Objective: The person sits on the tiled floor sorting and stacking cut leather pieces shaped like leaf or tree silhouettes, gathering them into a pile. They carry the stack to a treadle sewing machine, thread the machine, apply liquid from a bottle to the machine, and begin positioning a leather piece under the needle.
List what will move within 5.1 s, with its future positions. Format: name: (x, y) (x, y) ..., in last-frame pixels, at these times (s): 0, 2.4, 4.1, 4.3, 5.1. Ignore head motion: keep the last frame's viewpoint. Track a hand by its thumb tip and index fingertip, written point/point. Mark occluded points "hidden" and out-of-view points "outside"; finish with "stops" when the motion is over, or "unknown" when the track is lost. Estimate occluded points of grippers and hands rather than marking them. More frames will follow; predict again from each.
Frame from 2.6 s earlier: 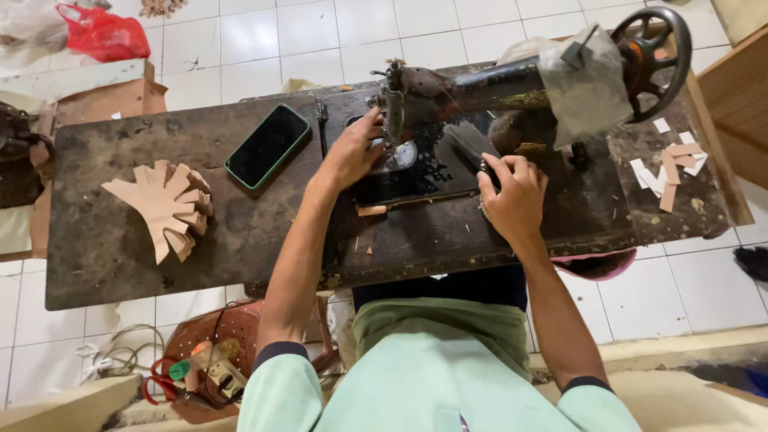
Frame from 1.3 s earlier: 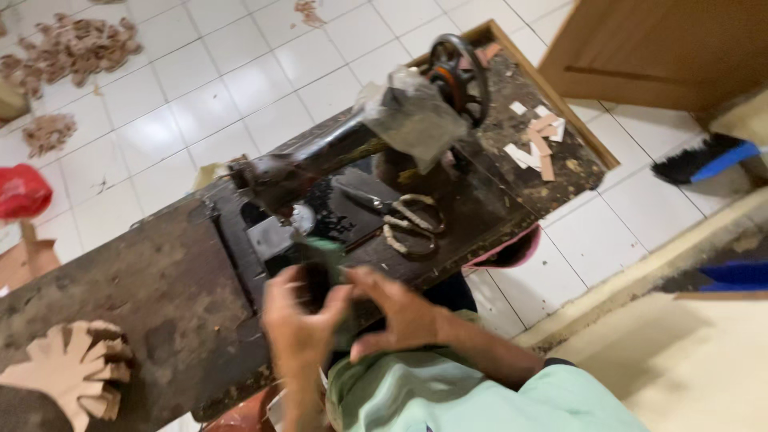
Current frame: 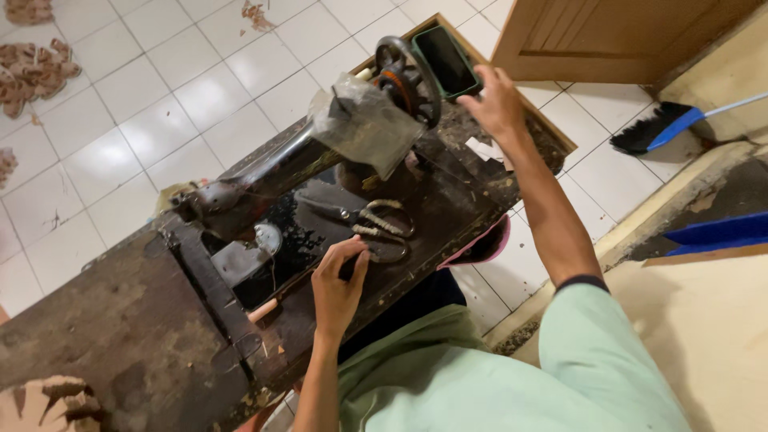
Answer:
right hand: (458, 94)/(474, 67) (398, 211)/(392, 194) (356, 253)/(351, 236) (354, 255)/(345, 237) (355, 262)/(348, 245)

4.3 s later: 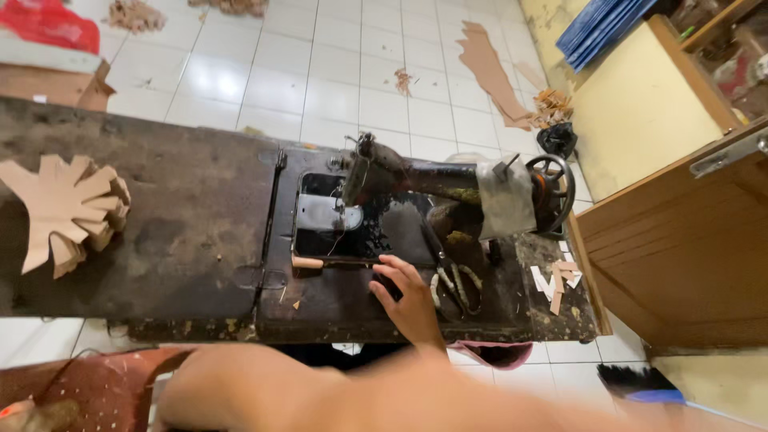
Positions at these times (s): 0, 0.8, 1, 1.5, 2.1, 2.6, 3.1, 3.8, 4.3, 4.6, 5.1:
scissors with wrapped handles: (446, 269) (446, 269) (446, 269) (435, 266) (433, 291) (534, 279) (539, 282) (530, 274) (542, 273) stops
left hand: outside (392, 307)/(432, 265) (357, 251)/(355, 232) (347, 278)/(349, 254) (360, 385)/(366, 377) (340, 413)/(337, 399) (341, 407)/(318, 400) (346, 349)/(340, 331) (320, 361)/(326, 350) (343, 402)/(349, 386) (338, 279)/(363, 264)
right hand: (371, 286)/(376, 266) (366, 292)/(371, 275) (365, 282)/(371, 263) (428, 280)/(436, 272) (427, 311)/(447, 284) (532, 298)/(546, 275) (540, 304)/(554, 285) (544, 278)/(557, 274) (417, 306)/(420, 300) (377, 294)/(385, 276) (351, 273)/(367, 232)

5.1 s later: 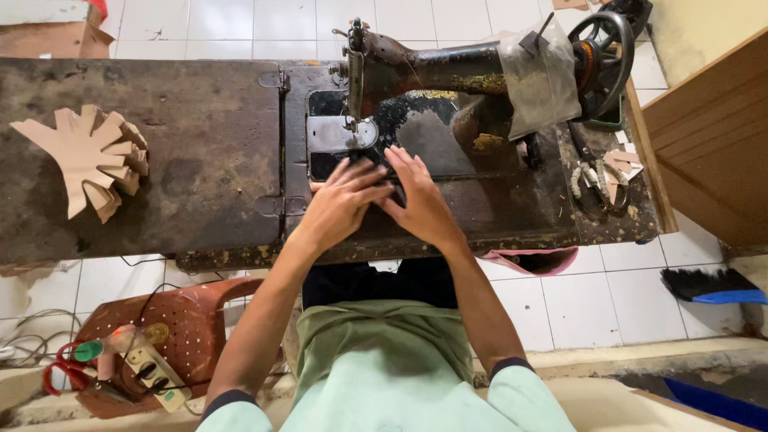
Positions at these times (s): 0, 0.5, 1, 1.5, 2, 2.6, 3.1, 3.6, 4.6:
loose length of pale thread: hidden hidden (365, 135) (375, 156) (381, 141) (375, 147) hidden hidden (369, 127)
left hand: (368, 202)/(390, 184) (339, 117)/(335, 67) (308, 150)/(322, 146) (328, 124)/(323, 92) (338, 155)/(335, 155) (325, 159)/(337, 160) (308, 71)/(317, 72) (331, 74)/(343, 83) (329, 76)/(335, 79)
right hand: (381, 195)/(390, 149) (361, 142)/(368, 130) (372, 143)/(371, 140) (391, 160)/(388, 160) (399, 111)/(393, 117) (397, 154)/(391, 153) (407, 121)/(400, 124) (377, 135)/(381, 131) (381, 143)/(376, 146)

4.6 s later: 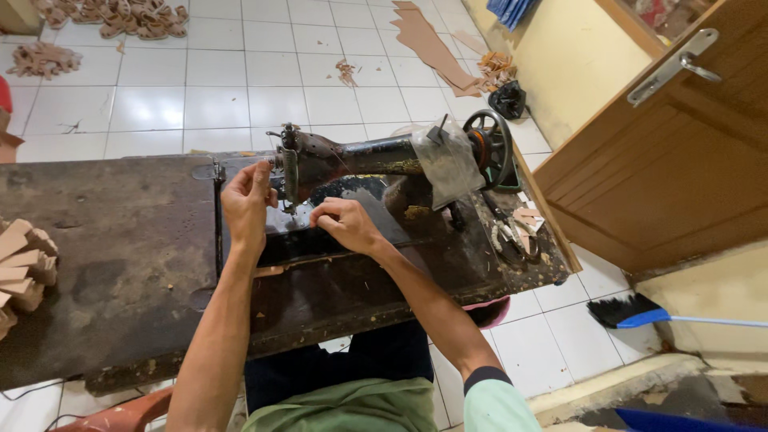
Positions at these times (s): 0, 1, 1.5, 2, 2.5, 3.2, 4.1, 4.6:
square metal slide plate: (275, 220) (275, 220) (275, 220) (269, 214) (242, 218) hidden (239, 220) (239, 220)
loose length of pale thread: (307, 206) (320, 234) (335, 255) (328, 227) stops
left hand: (264, 164)/(270, 166) (328, 240)/(330, 237) (386, 282)/(384, 270) (250, 207)/(240, 204) (225, 213)/(206, 190) (277, 225)/(282, 216) (298, 299)/(298, 277) (291, 299)/(286, 278)
right hand: (321, 220)/(316, 223) (319, 233)/(323, 234) (328, 229)/(328, 228) (340, 217)/(346, 211) (352, 210)/(360, 204) (336, 223)/(340, 220) (309, 291)/(299, 268) (315, 286)/(314, 265)

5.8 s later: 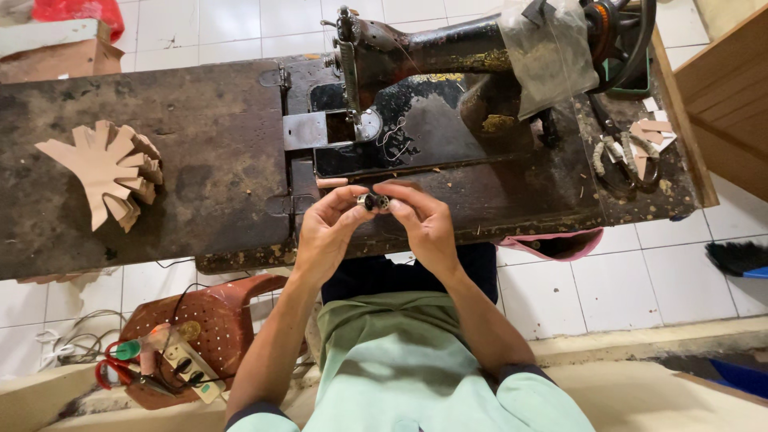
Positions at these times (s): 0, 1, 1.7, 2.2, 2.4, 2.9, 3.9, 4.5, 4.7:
metal bobbin case: (366, 202) (431, 191) stops
bobbin wound with cream thread: hidden hidden hidden hidden hidden hidden (539, 249) (523, 243) (526, 236)
pink fabric pouch: (553, 244) (552, 240) (542, 244) (540, 242) (539, 241) (543, 239) (582, 243) stops
left hand: (360, 210)/(365, 193) (484, 287)/(494, 276) (502, 252)/(505, 239) (493, 243)/(499, 247) (499, 248)/(501, 251) (496, 248)/(513, 246) (535, 259)/(539, 238) (518, 253)/(527, 215) (515, 247)/(525, 208)
right hand: (392, 205)/(381, 190) (562, 257)/(576, 245) (529, 264)/(528, 263) (522, 264)/(520, 258) (516, 259)/(520, 264) (509, 258)/(507, 250) (546, 250)/(548, 229) (553, 250)/(565, 235) (543, 245)/(547, 229)

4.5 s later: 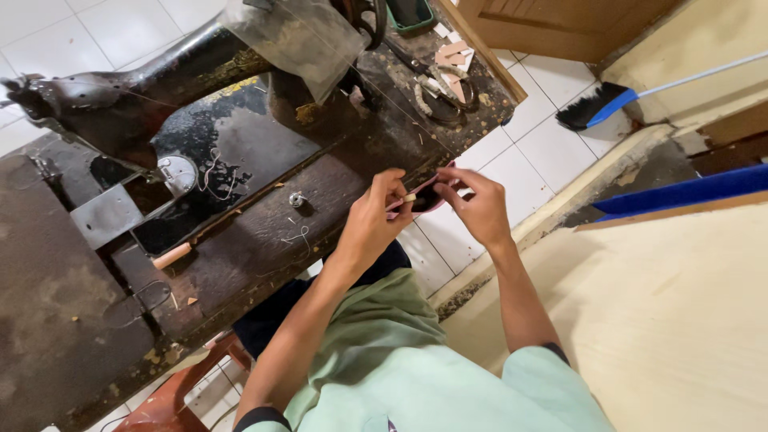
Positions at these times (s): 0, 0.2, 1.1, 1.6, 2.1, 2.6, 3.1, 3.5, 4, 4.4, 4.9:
metal bobbin case: (296, 199) (296, 199) hidden hidden (304, 195) (323, 205) (320, 209) (304, 218) (302, 225) (312, 236) (311, 245)
bobbin wound with cream thread: (409, 198) (406, 193) (357, 199) (348, 206) (366, 174) (335, 199) (324, 209) hidden hidden hidden hidden
left hand: (411, 208)/(399, 172) (402, 207)/(391, 170) (351, 213)/(342, 186) (325, 207)/(312, 208) (311, 201)/(295, 172) (323, 217)/(312, 187) (321, 226)/(313, 197) (304, 229)/(300, 201) (304, 231)/(301, 212) (311, 240)/(319, 225) (314, 251)/(312, 230)
right hand: (438, 188)/(441, 170) (423, 193)/(420, 178) (361, 207)/(359, 186) (350, 213)/(353, 201) (365, 181)/(371, 166) (339, 208)/(344, 192) (326, 223)/(332, 210) (338, 200)/(340, 198) (333, 161)/(323, 160) (258, 184)/(257, 186) (263, 149)/(260, 150)

